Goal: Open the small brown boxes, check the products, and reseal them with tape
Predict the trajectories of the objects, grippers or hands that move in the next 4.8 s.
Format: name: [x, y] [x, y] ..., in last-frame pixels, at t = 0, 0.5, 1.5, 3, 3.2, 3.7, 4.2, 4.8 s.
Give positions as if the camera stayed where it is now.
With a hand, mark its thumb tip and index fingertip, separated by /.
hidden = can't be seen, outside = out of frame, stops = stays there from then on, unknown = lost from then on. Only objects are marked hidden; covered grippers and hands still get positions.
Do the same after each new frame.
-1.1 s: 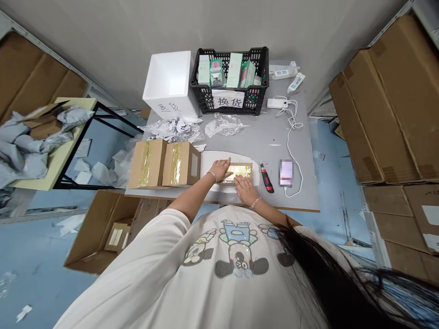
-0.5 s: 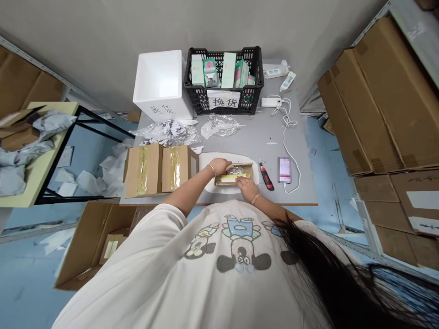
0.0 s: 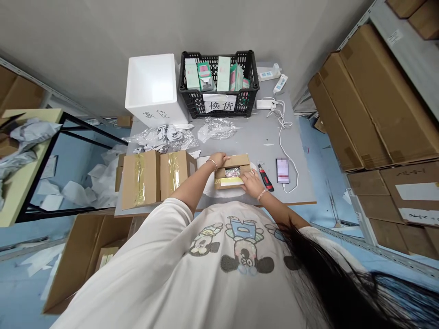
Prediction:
left hand: [229, 158]/[226, 161] [229, 155]/[226, 157] [211, 173]/[211, 170] [227, 182]/[230, 173] [228, 182]/[231, 176] [232, 189]/[228, 187] [226, 190]/[227, 190] [225, 187]/[227, 188]
right hand: [241, 185]/[238, 177] [241, 192]/[240, 193] [255, 173]/[256, 173] [240, 175]/[236, 175] [240, 178]/[238, 179] [233, 179]/[232, 177] [232, 183]/[230, 173] [235, 182]/[236, 173]

